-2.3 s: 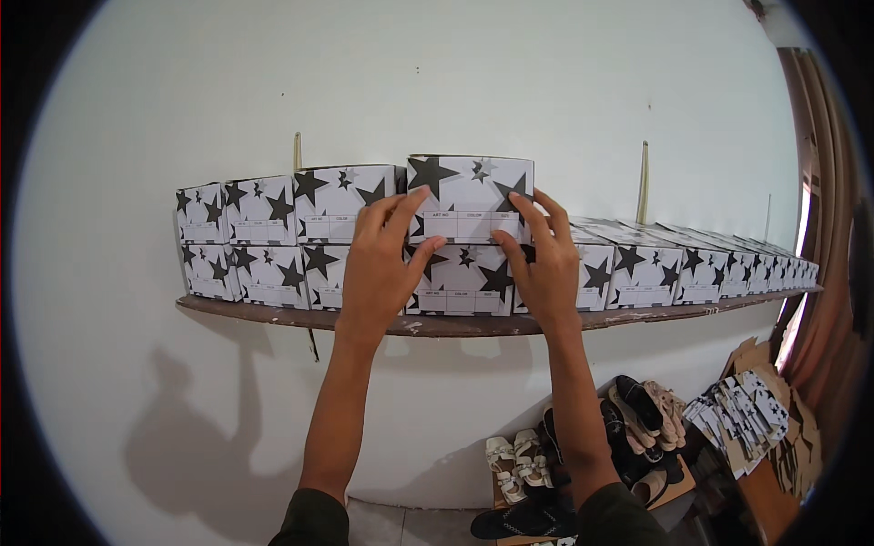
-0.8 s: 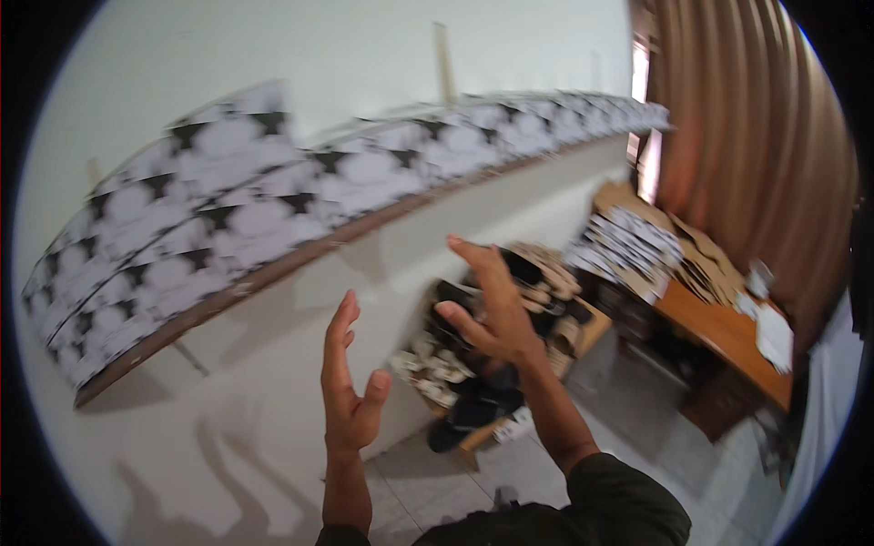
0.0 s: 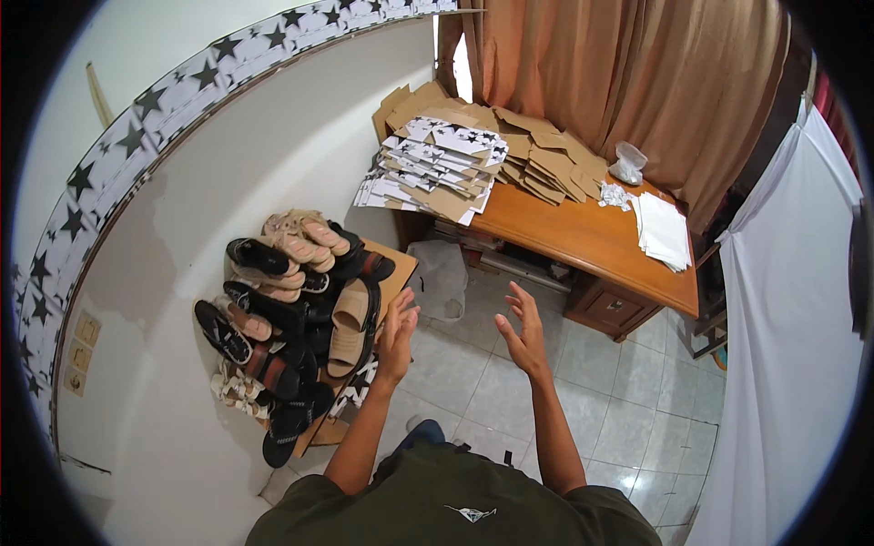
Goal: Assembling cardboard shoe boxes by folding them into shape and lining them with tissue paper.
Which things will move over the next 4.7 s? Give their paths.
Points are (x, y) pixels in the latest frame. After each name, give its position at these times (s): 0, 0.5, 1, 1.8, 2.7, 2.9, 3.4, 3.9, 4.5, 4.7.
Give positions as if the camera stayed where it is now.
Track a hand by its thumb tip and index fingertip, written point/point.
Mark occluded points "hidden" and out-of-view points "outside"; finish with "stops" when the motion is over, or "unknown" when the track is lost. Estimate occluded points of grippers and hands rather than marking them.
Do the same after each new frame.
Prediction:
foldable star-patterned shoe box: (457, 139) (457, 139) (457, 139) (457, 139) (464, 101) (467, 86) (504, 104) (549, 137) (599, 207) (607, 217)
left hand: (409, 312)/(407, 289) (457, 223)/(445, 209) (468, 177)/(458, 167) (458, 177)/(466, 154) (462, 86)/(463, 83) (459, 64)/(455, 70) (486, 83)/(485, 69) (518, 107)/(520, 95) (577, 178)/(580, 166) (586, 192)/(588, 178)
right hand: (495, 317)/(510, 283) (495, 226)/(507, 203) (490, 171)/(498, 158) (470, 175)/(472, 156) (475, 121)/(501, 95) (474, 122)/(504, 105) (517, 121)/(517, 125) (585, 133)/(585, 136) (629, 205)/(629, 206) (636, 211)/(636, 213)

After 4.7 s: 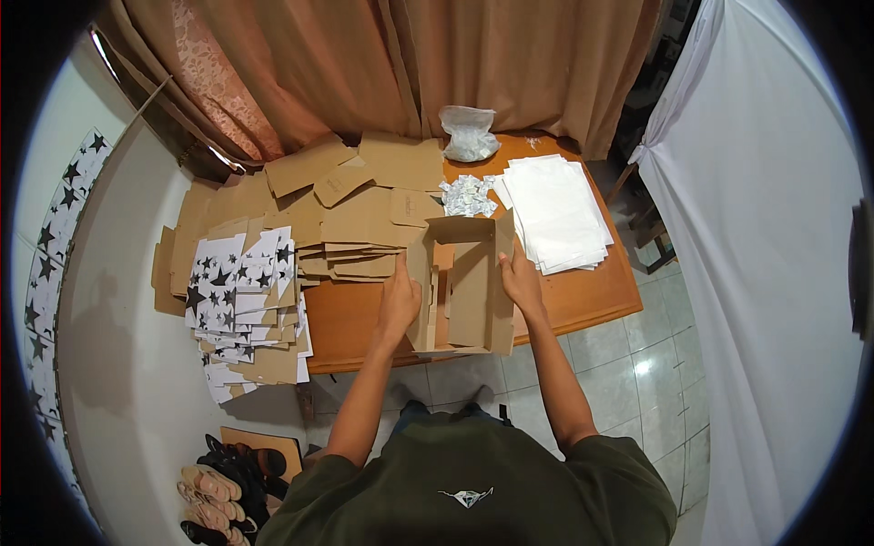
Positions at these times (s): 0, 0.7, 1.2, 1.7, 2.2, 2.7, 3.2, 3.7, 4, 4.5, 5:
foldable star-patterned shoe box: (462, 284) (466, 265) (486, 276) (483, 252) (476, 271) stops
left hand: (409, 279)/(403, 251) (430, 263)/(423, 235) (451, 270)/(442, 245) (441, 238)/(431, 211) (456, 267)/(444, 240) (481, 274)/(459, 247) (490, 277)/(470, 248) (484, 278)/(468, 251) (485, 282)/(463, 253) (491, 306)/(477, 278) (488, 302)/(473, 279)
right hand: (502, 253)/(504, 246) (500, 235)/(502, 221) (506, 256)/(522, 239) (521, 249)/(520, 231) (492, 264)/(504, 244) (488, 262)/(505, 235) (485, 248)/(480, 212) (486, 249)/(492, 226) (486, 246)/(494, 227) (483, 251)/(494, 227) (482, 257)/(495, 228)

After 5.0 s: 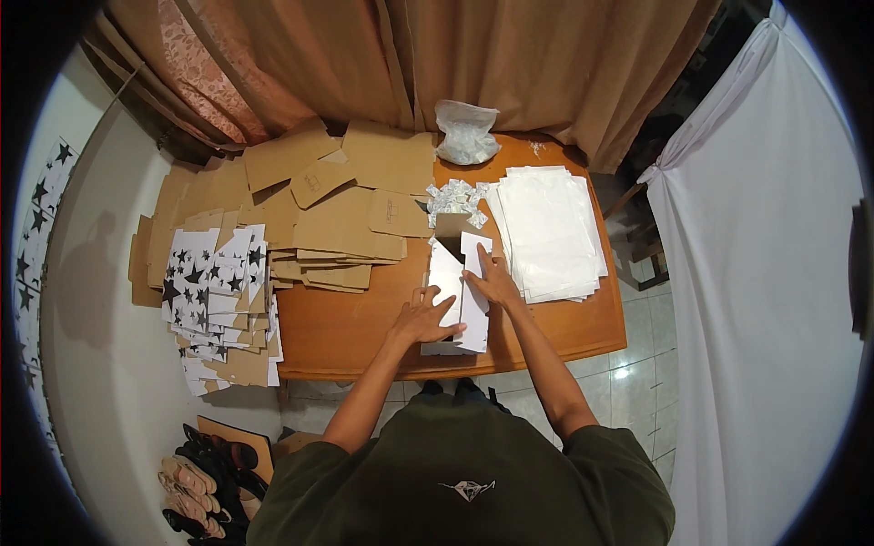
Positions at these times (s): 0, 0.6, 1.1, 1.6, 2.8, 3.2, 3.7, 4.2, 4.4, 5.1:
left hand: (463, 330)/(451, 299) (446, 338)/(447, 315) (448, 335)/(452, 319) (454, 345)/(452, 321) (450, 244)/(462, 231) (449, 266)/(459, 263) (446, 272)/(456, 269) (444, 276)/(455, 269) (443, 279)/(455, 269) (443, 276)/(422, 257)
right hand: (463, 275)/(482, 243) (462, 283)/(480, 255) (455, 298)/(476, 266) (463, 296)/(477, 263) (458, 293)/(476, 269) (459, 287)/(473, 271) (460, 287)/(473, 271) (458, 287)/(471, 269) (461, 286)/(470, 266) (471, 270)/(492, 259)

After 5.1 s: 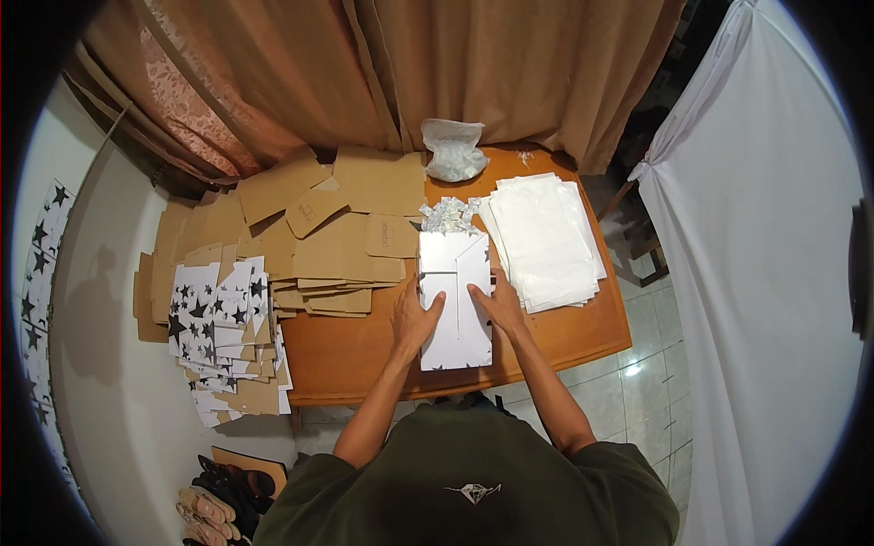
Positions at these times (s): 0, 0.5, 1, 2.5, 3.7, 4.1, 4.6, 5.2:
foldable star-patterned shoe box: (455, 300) (466, 233) (451, 292) (449, 304) (447, 292) stops
left hand: (442, 295)/(420, 278) (430, 289)/(397, 240) (460, 358)/(421, 306) (402, 327)/(390, 319) (389, 279)/(388, 281) (390, 278)/(390, 282) (394, 315)/(391, 303) (393, 316)/(388, 302)
right hand: (469, 287)/(489, 273) (536, 245)/(515, 233) (495, 329)/(496, 296) (497, 298)/(508, 284) (499, 266)/(501, 267) (493, 267)/(499, 271) (502, 302)/(507, 297) (500, 302)/(505, 299)

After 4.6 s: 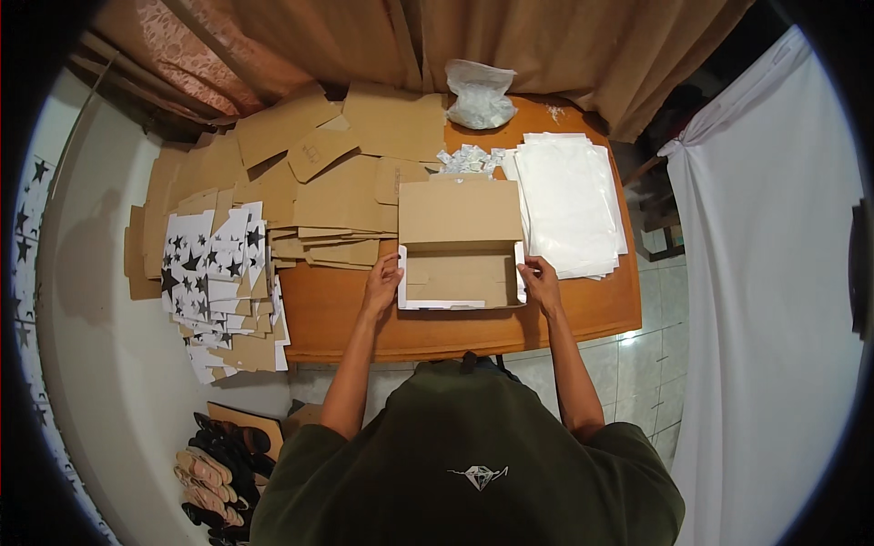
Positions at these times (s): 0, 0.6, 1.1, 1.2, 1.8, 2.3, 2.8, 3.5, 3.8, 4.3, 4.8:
foldable star-patterned shoe box: (462, 254) (460, 258) (456, 217) stops
white tissue paper sheet: (568, 205) (568, 205) (568, 205) (568, 205) (560, 208) (591, 209) (542, 194) (452, 242) (465, 258) (460, 260) (462, 275)
left hand: (402, 268)/(399, 255) (400, 269)/(397, 254) (467, 244)/(460, 228) (499, 245)/(495, 230) (549, 258)/(550, 242) (572, 200)/(568, 199) (505, 223)/(506, 221) (398, 265)/(395, 254) (397, 266)/(391, 255) (435, 281)/(442, 255) (436, 291)/(448, 261)
right hand: (519, 264)/(523, 259) (516, 264)/(521, 261) (552, 272)/(556, 267) (562, 270)/(567, 263) (573, 258)/(574, 238) (637, 221)/(629, 200) (558, 245)/(545, 218) (528, 248)/(529, 242) (535, 269)/(541, 265) (485, 277)/(477, 249) (481, 287)/(471, 258)

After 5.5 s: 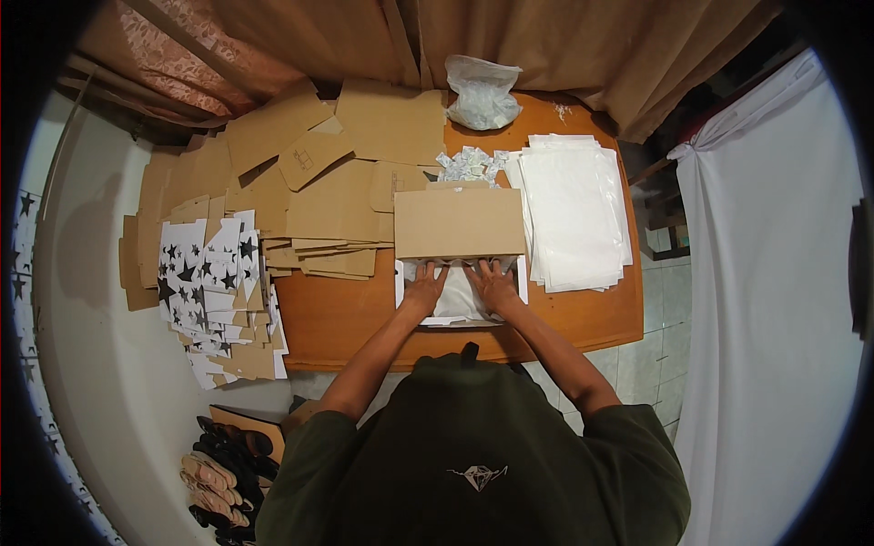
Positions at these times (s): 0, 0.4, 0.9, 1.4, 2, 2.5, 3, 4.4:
small silica gel packet: hidden hidden hidden hidden hidden (482, 160) (477, 157) (463, 285)
left hand: (428, 297)/(445, 266) (429, 299)/(450, 268) (427, 304)/(455, 286) (433, 295)/(450, 280) (461, 181)/(459, 168) (472, 165)/(470, 156) (476, 161)/(477, 154) (430, 193)/(431, 173)
right hand: (485, 290)/(468, 265) (482, 293)/(463, 269) (486, 305)/(464, 293) (477, 304)/(468, 291) (487, 191)/(485, 176) (486, 168)/(486, 158) (483, 161)/(487, 155) (467, 202)/(467, 182)

